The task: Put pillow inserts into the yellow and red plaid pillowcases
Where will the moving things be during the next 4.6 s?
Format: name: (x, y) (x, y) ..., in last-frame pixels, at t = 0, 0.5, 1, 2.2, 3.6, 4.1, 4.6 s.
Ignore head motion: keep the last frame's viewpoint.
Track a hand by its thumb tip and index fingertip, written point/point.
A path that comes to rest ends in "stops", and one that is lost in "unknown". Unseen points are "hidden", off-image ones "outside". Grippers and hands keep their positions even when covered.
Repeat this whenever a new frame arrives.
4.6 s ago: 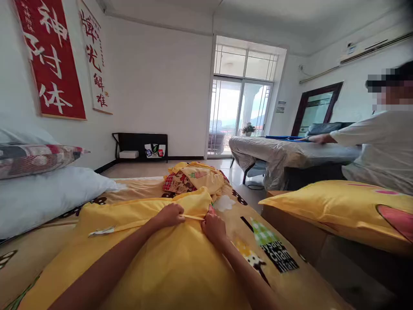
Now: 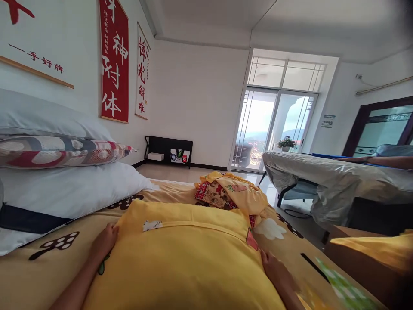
yellow pillow with bunny print: (184, 258) (182, 272) (182, 280) (186, 281) (186, 281) (187, 273) (186, 281)
left hand: (118, 225)/(116, 230) (49, 303)/outside (111, 266)/(127, 241) outside/(104, 277) outside/(106, 280) (135, 262)/(137, 242) outside

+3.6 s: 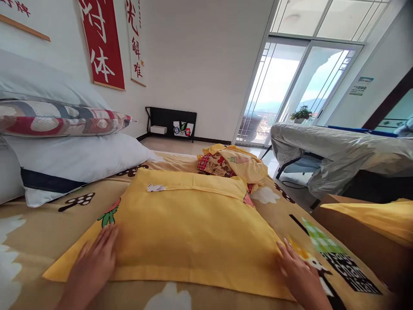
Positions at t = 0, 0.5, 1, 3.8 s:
yellow pillow with bunny print: (187, 228) (188, 223) (188, 228) (195, 230)
left hand: (115, 243)/(123, 225) (145, 214)/(145, 201) (88, 265)/(96, 242) (119, 212)/(118, 202)
right hand: (270, 244)/(265, 231) (233, 222)/(236, 209) (289, 285)/(276, 254) (299, 249)/(294, 236)

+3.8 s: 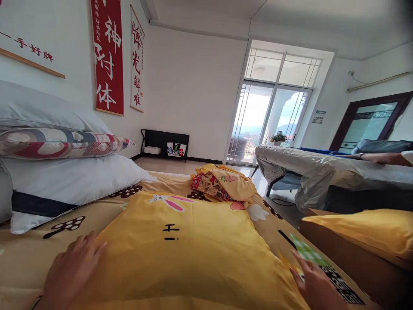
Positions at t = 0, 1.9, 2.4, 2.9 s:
yellow pillow with bunny print: (190, 250) (182, 249) (189, 259) (191, 251)
left hand: (115, 233)/(114, 222) (183, 236)/(189, 222) unknown
right hand: (287, 263)/(282, 250) (198, 245)/(199, 229) (261, 276)/(262, 258) (249, 231)/(250, 220)

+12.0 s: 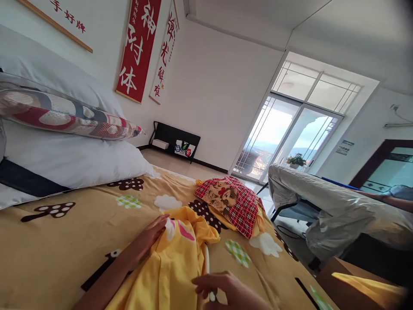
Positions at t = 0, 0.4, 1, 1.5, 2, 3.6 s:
yellow pillowcase with carrot print: (176, 261) (168, 272) (157, 290) (223, 218) (210, 226) (184, 241)
left hand: (166, 219)/(170, 216) (172, 242)/(172, 244) (176, 189)/(190, 179) (131, 121)/(132, 122) (87, 89)/(80, 97) (126, 180)/(125, 185)

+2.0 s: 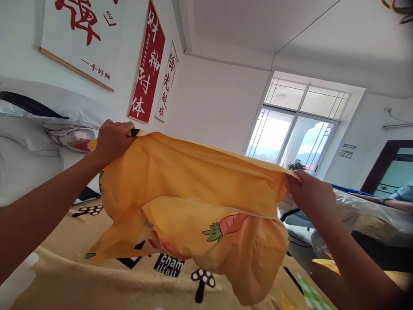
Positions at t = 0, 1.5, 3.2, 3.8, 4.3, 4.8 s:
yellow pillowcase with carrot print: (197, 202) (186, 230) (171, 239) (169, 234) (174, 245) (167, 246)
left hand: (133, 134)/(130, 137) (143, 186)/(142, 189) (174, 268)/(180, 262) (197, 233)/(189, 241) (185, 219)/(180, 225) (129, 287)/(144, 270)
right hand: (283, 181)/(283, 185) (250, 223)/(250, 225) (208, 269)/(199, 252) (196, 254)/(194, 241) (221, 217)/(225, 217) (214, 263)/(212, 238)

